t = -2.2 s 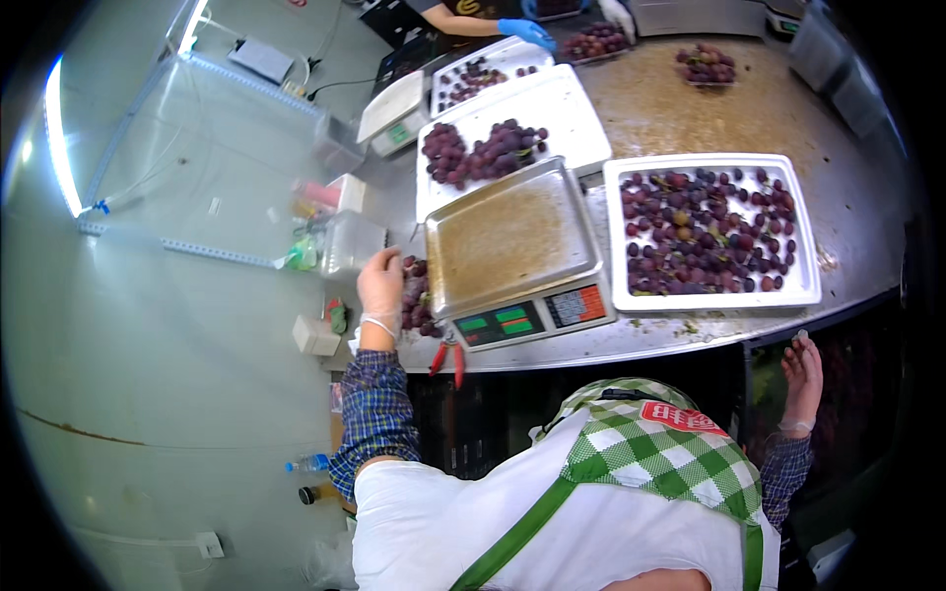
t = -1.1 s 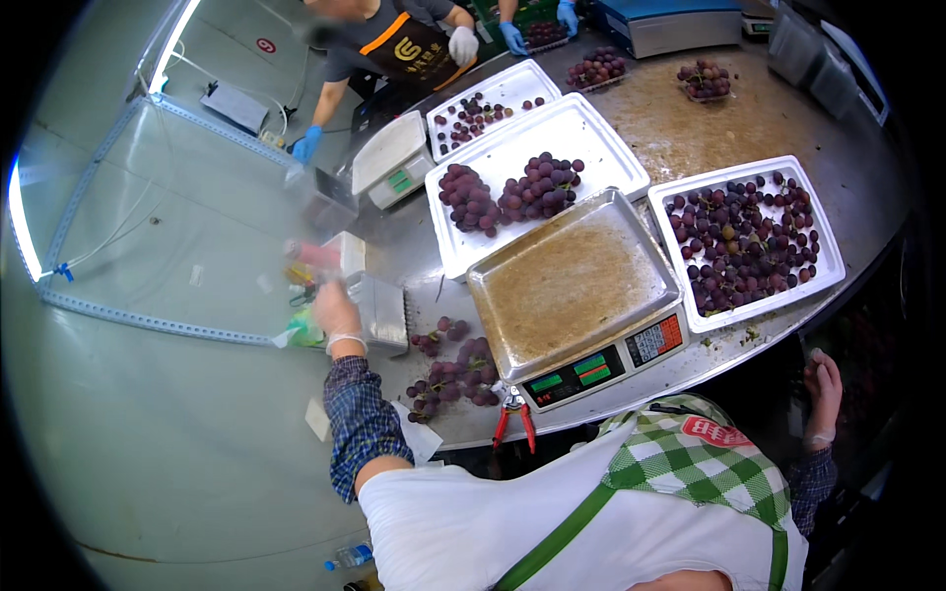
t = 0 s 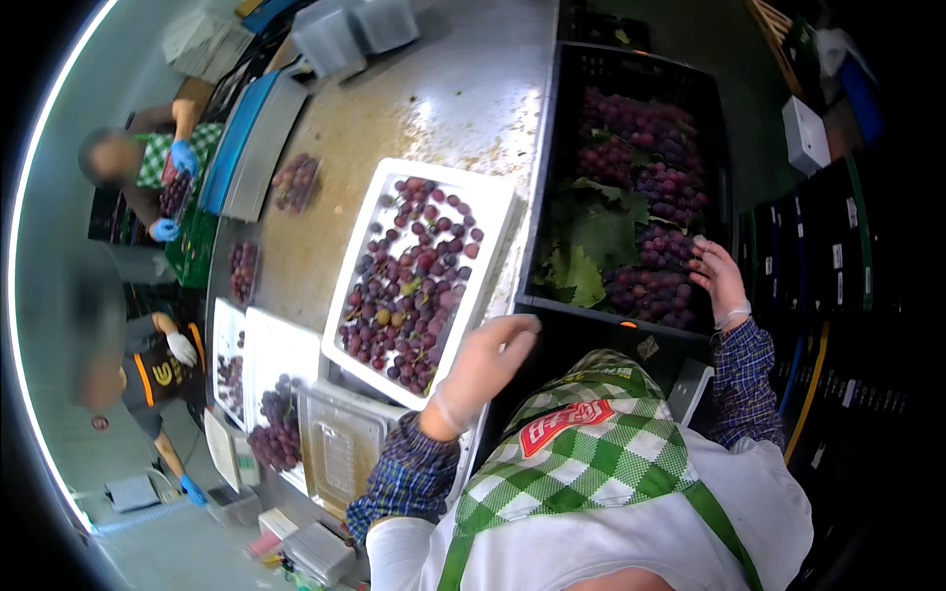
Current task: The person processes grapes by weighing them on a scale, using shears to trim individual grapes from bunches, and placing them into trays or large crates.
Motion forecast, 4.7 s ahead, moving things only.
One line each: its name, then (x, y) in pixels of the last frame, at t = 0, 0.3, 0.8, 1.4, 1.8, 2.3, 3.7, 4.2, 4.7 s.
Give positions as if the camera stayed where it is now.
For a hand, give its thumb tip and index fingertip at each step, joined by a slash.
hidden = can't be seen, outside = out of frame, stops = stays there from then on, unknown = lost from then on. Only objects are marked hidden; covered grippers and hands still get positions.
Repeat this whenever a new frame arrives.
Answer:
large bunch of purple grapes: (649, 294) (649, 294) (649, 294) (638, 317) (618, 321) (613, 289) (638, 250) (590, 241) (444, 338)
left hand: (528, 337)/(530, 322) (592, 283)/(588, 281) (651, 285)/(652, 278) (664, 316)/(664, 312) (642, 313)/(646, 309) (647, 298)/(648, 294) (614, 243)/(612, 234) (546, 221)/(537, 215) (332, 420)/(337, 413)
right hand: (707, 253)/(699, 241) (721, 265)/(712, 256) (747, 262)/(737, 252) (770, 375)/(766, 365) (756, 375)/(754, 365) (756, 371)/(754, 360) (683, 238)/(677, 217) (615, 188)/(549, 206) (455, 343)/(427, 353)

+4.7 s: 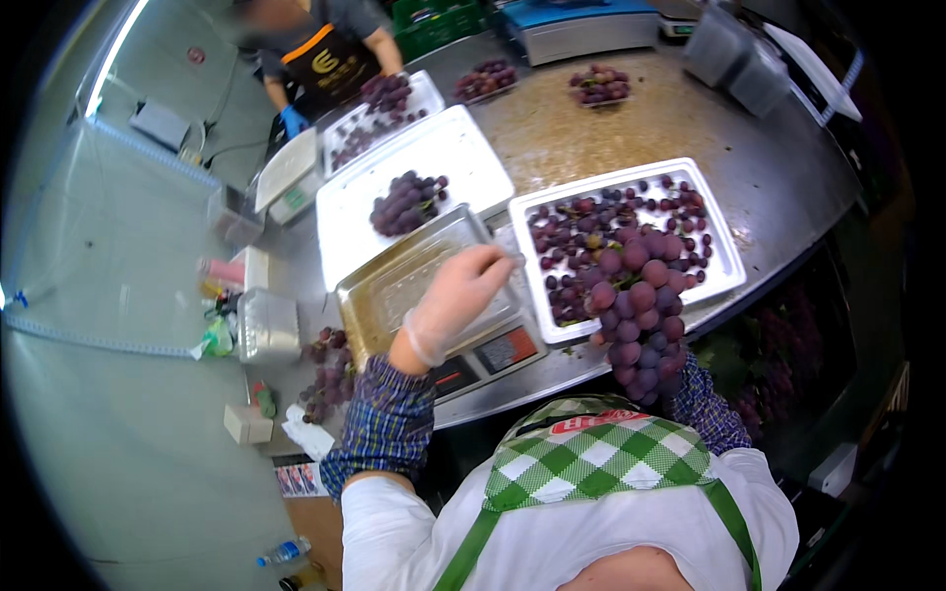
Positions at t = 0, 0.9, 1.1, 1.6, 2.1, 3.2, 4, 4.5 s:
red-handled shears: hidden (394, 420) (390, 427) (379, 447) (363, 424) (634, 341) (661, 318) (675, 317)
large bunch of purple grapes: (639, 310) (652, 269) (660, 259) (675, 269) (668, 271) (691, 288) (701, 283) (704, 261)
left hand: (510, 265)/(509, 263) (421, 441)/(381, 415) (402, 446)/(378, 425) (392, 465)/(385, 444) (386, 458)/(375, 425) (622, 379)/(608, 323) (649, 359)/(635, 299) (671, 353)/(649, 301)
right hand: (657, 325)/(622, 306) (656, 306)/(634, 277) (675, 280)/(648, 253) (688, 283)/(663, 263) (686, 292)/(660, 278) (721, 298)/(711, 261) (718, 277)/(698, 249) (724, 260)/(712, 231)

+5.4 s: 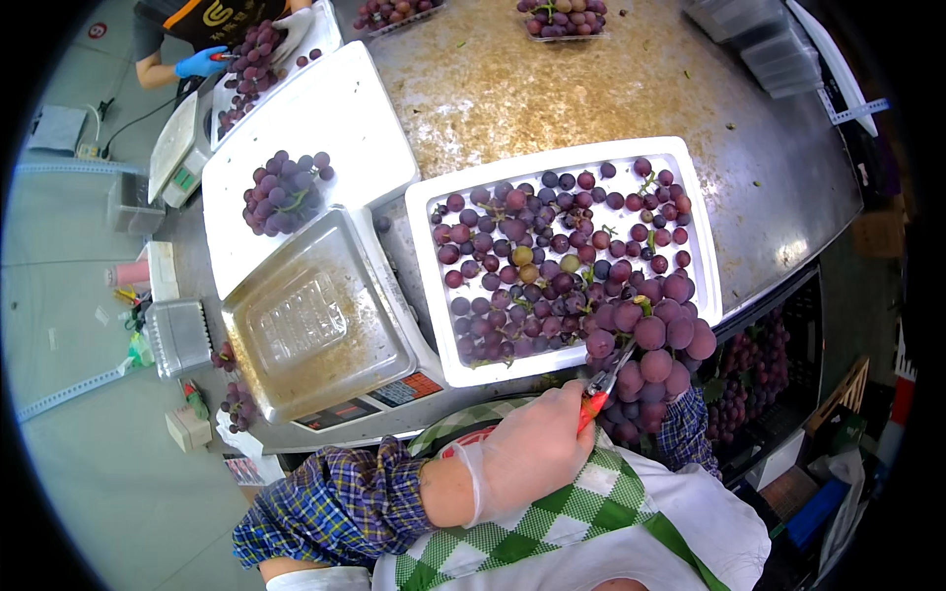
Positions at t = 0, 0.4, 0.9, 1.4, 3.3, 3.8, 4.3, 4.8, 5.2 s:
red-handled shears: (599, 392) (611, 400) (605, 412) (583, 455) (594, 491) (588, 442) (612, 421) (613, 420) (493, 335)
large bunch of purple grapes: (647, 349) (652, 383) (643, 414) (663, 407) (685, 367) (679, 344) (645, 320) (647, 340) (644, 336)
left hand: (586, 428)/(582, 394) (601, 431)/(583, 421) (592, 442)/(574, 434) (570, 491)/(552, 472) (583, 511)/(556, 531) (564, 465)/(577, 420) (582, 430)/(597, 374) (583, 428)/(589, 353) (511, 385)/(488, 321)
right hand: (704, 356)/(703, 322) (696, 373)/(695, 344) (670, 396)/(669, 375) (719, 368)/(698, 374) (698, 359)/(647, 336) (721, 334)/(669, 292) (677, 353)/(619, 295) (677, 370)/(625, 316) (679, 326)/(629, 307)

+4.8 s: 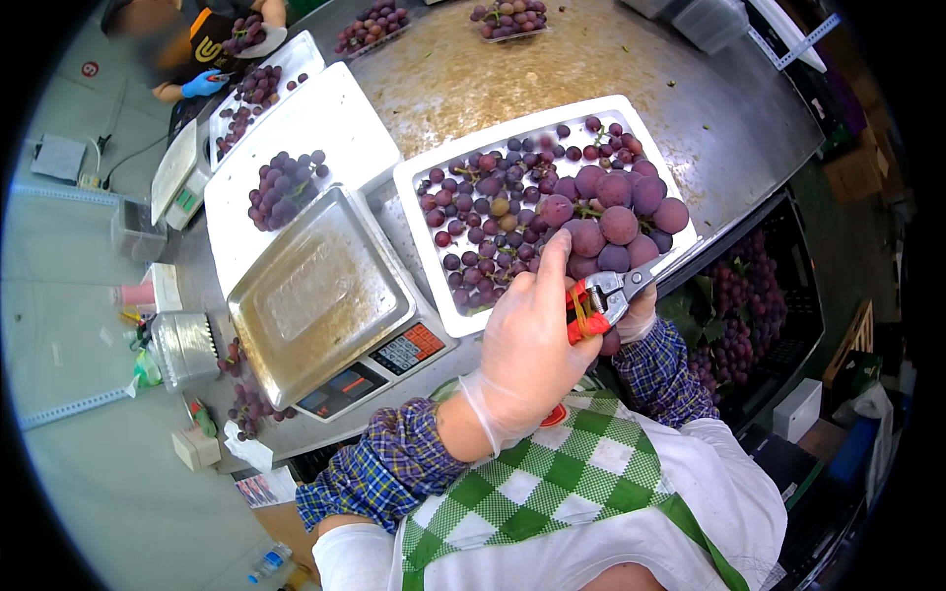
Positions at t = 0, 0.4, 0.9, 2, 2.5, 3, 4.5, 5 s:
red-handled shears: (603, 301) (477, 245) (529, 333) (544, 329) (549, 323) (541, 317) (478, 363) (463, 342)
large bunch of purple grapes: (615, 229) (620, 251) (619, 247) (609, 259) (605, 251) (595, 255) (623, 268) (633, 281)
left hand: (579, 325)/(560, 233) (501, 288)/(471, 236) (512, 375)/(519, 324) (532, 348)/(527, 339) (535, 339)/(522, 341) (535, 331)/(517, 336) (461, 384)/(483, 352) (455, 374)/(465, 327)
right hand: (650, 248)/(591, 216) (650, 235)/(600, 227) (630, 250)/(596, 231) (619, 263)/(591, 244) (641, 251)/(600, 217) (614, 266)/(582, 235) (636, 262)/(585, 262) (663, 271)/(623, 233)

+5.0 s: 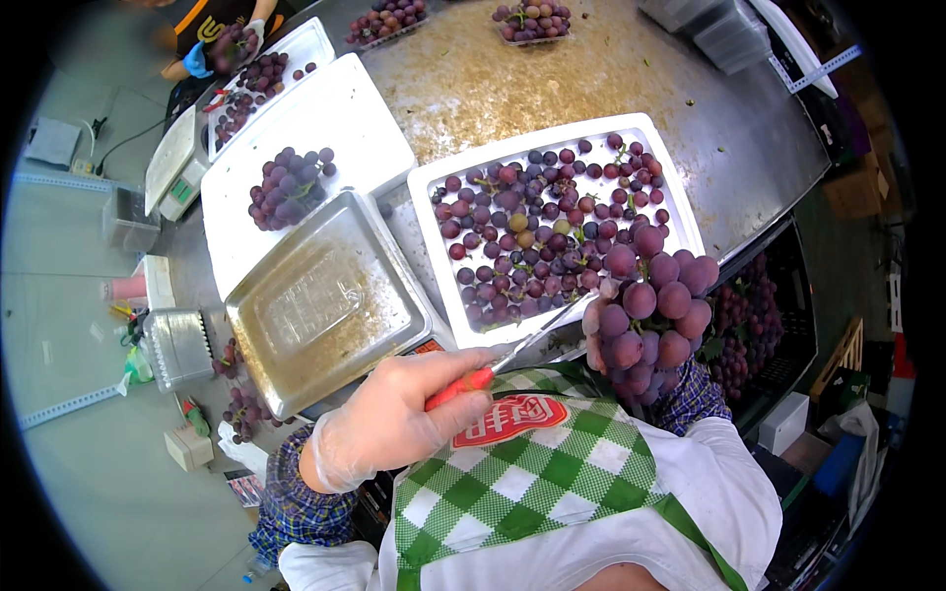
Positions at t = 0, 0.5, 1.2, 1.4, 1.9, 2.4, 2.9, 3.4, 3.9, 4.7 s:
red-handled shears: (488, 372) (499, 374) (485, 324) (484, 314) (508, 278) (462, 316) stops
large bunch of purple grapes: (652, 310) (656, 327) (639, 296) (625, 293) (615, 268) (552, 248) (516, 281) (537, 273) (571, 261) (582, 269)
left hand: (484, 408)/(492, 359) (492, 401)/(503, 365) (481, 343)/(492, 340) (479, 332)/(487, 330) (528, 307)/(492, 256) (562, 293)/(532, 240) (462, 287)/(528, 255) (528, 292)/(536, 262) (527, 306)/(507, 268) (554, 247)/(540, 235)
right hand: (682, 304)/(644, 262) (697, 285)/(637, 256) (658, 295)/(603, 299) (650, 304)/(595, 297) (643, 263)/(601, 249) (579, 277)/(565, 201) (598, 281)/(586, 195) (615, 239)/(536, 237) (630, 231)/(562, 223) (597, 245)/(558, 235)

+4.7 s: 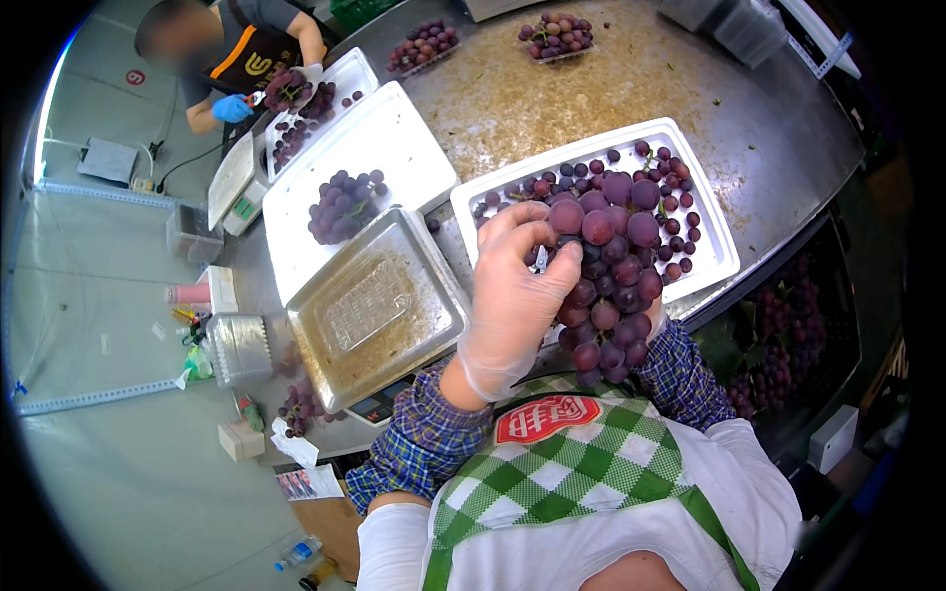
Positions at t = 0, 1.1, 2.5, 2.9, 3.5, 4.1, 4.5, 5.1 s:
red-handled shears: (538, 266) (538, 266) (508, 284) (514, 299) (527, 284) (527, 285) (534, 289) (523, 285)
large bunch of purple grapes: (606, 272) (608, 269) (647, 277) (657, 289) (659, 300) (651, 302) stops
left hand: (570, 249)/(559, 240) (583, 255)/(571, 238) (493, 329)/(486, 268) (488, 334)/(492, 271) (485, 313)/(506, 258) (486, 309)/(506, 262) (493, 319)/(515, 265) (478, 311)/(497, 256)
right hand: (619, 248)/(583, 241) (640, 243)/(598, 237) (665, 273)/(632, 263) (673, 295)/(640, 276) (675, 314)/(639, 292) (672, 320)/(636, 296) (673, 323)/(635, 296) (673, 330)/(634, 299)

